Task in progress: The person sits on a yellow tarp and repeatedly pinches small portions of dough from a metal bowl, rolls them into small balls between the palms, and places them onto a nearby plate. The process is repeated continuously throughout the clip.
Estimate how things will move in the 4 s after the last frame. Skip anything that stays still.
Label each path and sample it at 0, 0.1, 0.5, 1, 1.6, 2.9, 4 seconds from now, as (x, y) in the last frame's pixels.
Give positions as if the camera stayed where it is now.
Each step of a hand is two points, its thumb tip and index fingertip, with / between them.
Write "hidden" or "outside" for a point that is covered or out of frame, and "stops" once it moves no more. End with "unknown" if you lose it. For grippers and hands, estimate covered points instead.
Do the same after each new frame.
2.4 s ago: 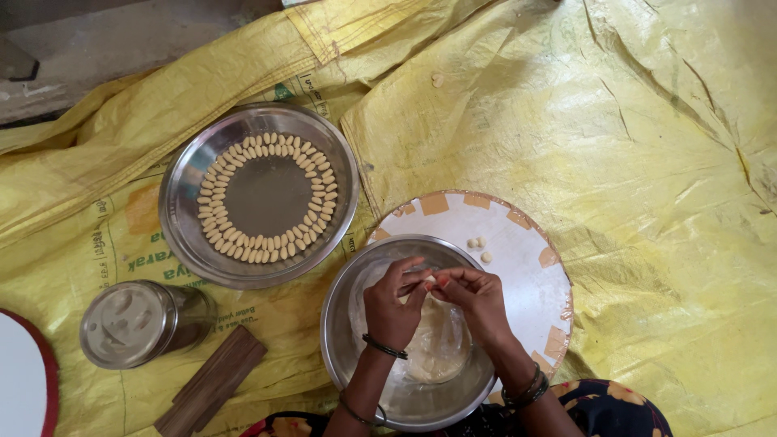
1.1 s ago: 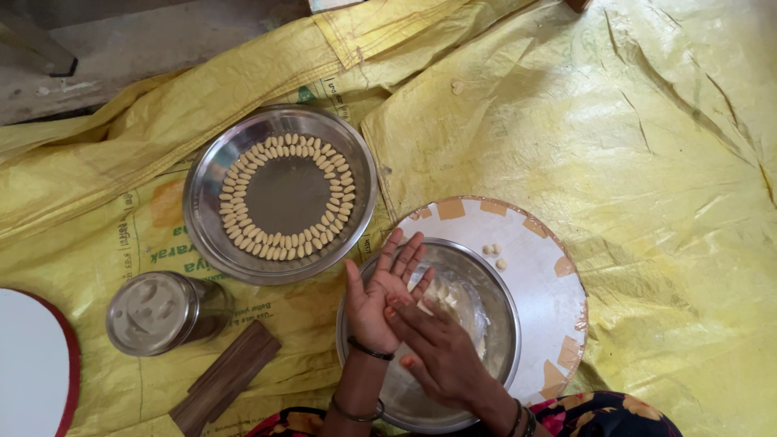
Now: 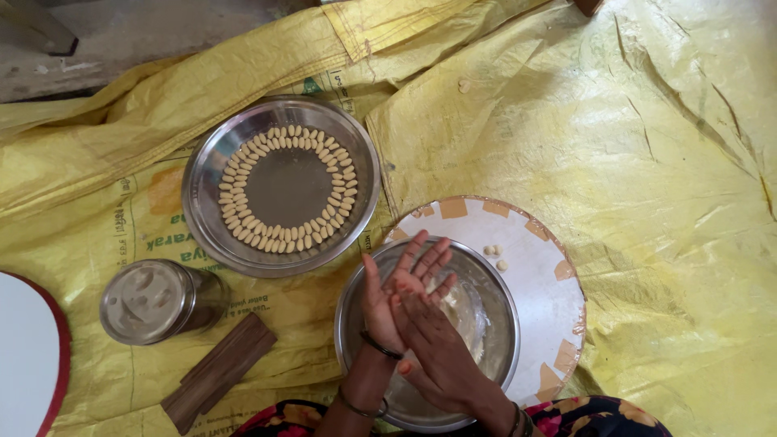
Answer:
left hand: (360, 258)/(424, 234) (345, 254)/(410, 228) (345, 253)/(410, 227) (337, 254)/(402, 225) (350, 255)/(415, 229) (360, 256)/(424, 233) (354, 255)/(417, 229)
right hand: (397, 360)/(395, 303) (409, 357)/(394, 309) (403, 370)/(390, 314) (405, 345)/(398, 296) (409, 353)/(395, 304) (414, 329)/(410, 298) (419, 349)/(401, 304)

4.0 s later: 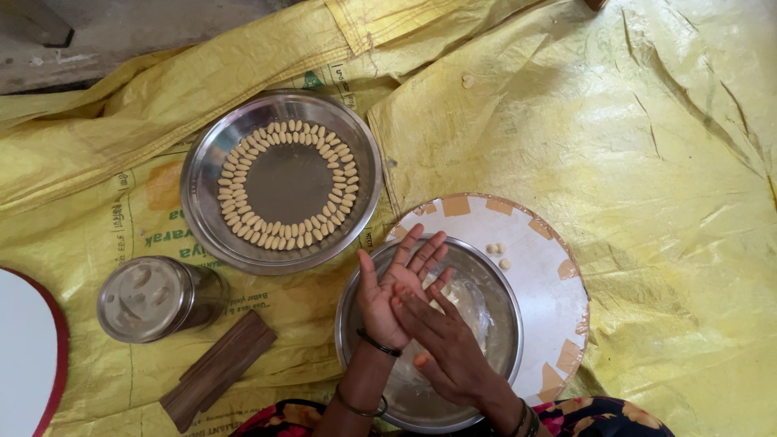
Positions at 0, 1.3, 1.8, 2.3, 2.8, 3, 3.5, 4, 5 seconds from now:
small dough ball: hidden (529, 262) (519, 256) (513, 254) stops
left hand: (356, 252)/(420, 227) (400, 259)/(442, 242) (447, 301)/(452, 277) (441, 328)/(439, 286) (438, 326)/(438, 281) (437, 326)/(437, 284) (438, 324)/(437, 282) (440, 323)/(436, 278) (446, 302)/(441, 284)
right hand: (421, 349)/(403, 303) (527, 264)/(530, 250) (526, 269)/(523, 246) (461, 299)/(455, 289) (441, 318)/(437, 295) (439, 320)/(438, 298) (447, 305)/(439, 294) (448, 306)/(442, 294) (453, 302)/(443, 291)

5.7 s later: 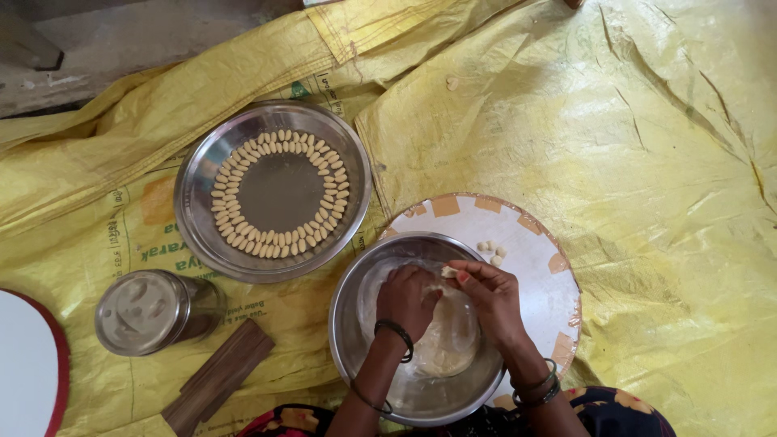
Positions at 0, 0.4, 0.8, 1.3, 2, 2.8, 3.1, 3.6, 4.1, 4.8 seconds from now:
small dough ball: (449, 272) (443, 275) (442, 277) (442, 278) (463, 269) (453, 283) (450, 281) (396, 302) hidden hidden
left hand: (438, 292)/(434, 277) (438, 277)/(443, 265) (435, 275)/(436, 263) (436, 277)/(438, 269) (430, 280)/(432, 276) (423, 294)/(424, 294) (421, 289)/(424, 287) (358, 255)/(411, 236) (349, 257)/(412, 233) (358, 260)/(420, 238)
right hand: (460, 275)/(452, 265) (454, 280)/(457, 273) (451, 284)/(449, 270) (441, 292)/(443, 267) (463, 273)/(454, 269) (453, 285)/(449, 274) (454, 285)/(445, 274) (401, 334)/(398, 298) (398, 343)/(396, 293) (428, 312)/(416, 296)

